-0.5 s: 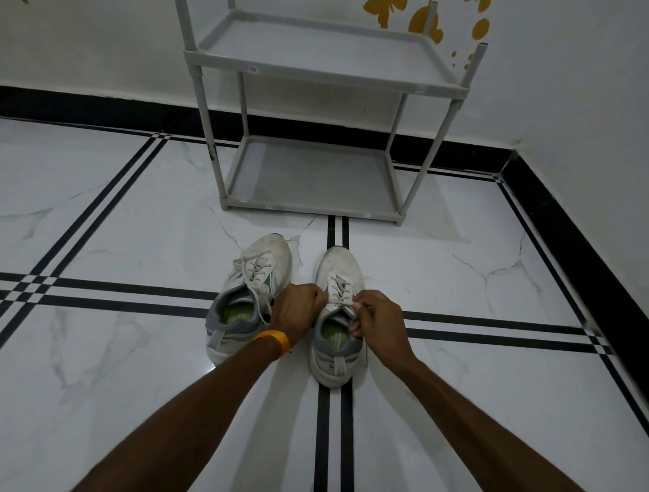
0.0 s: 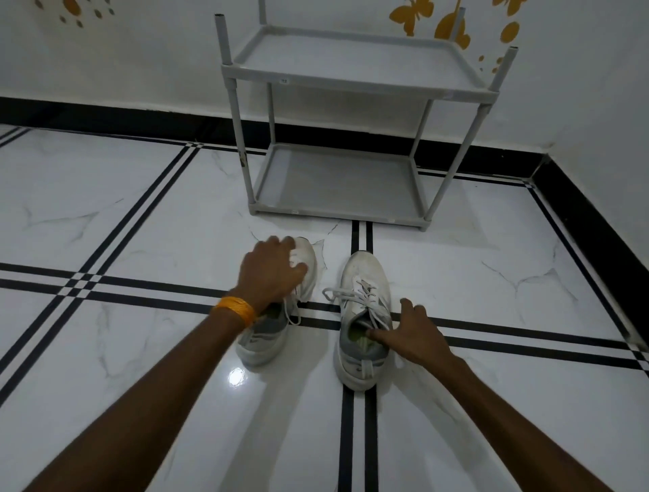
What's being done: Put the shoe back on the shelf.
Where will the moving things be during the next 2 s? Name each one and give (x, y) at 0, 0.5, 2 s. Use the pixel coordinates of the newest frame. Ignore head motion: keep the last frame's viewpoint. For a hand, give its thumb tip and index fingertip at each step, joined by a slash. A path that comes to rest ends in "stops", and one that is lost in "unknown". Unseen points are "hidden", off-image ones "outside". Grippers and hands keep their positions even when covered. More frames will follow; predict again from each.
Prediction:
white sneaker: (277, 302) (299, 285) outside
white sneaker: (363, 318) (345, 293) (394, 11)
left hand: (308, 262)/(294, 248) (287, 287)/(281, 283) (327, 5)/(322, 13)
right hand: (367, 327)/(396, 310) (355, 302)/(361, 294) (414, 18)/(417, 13)

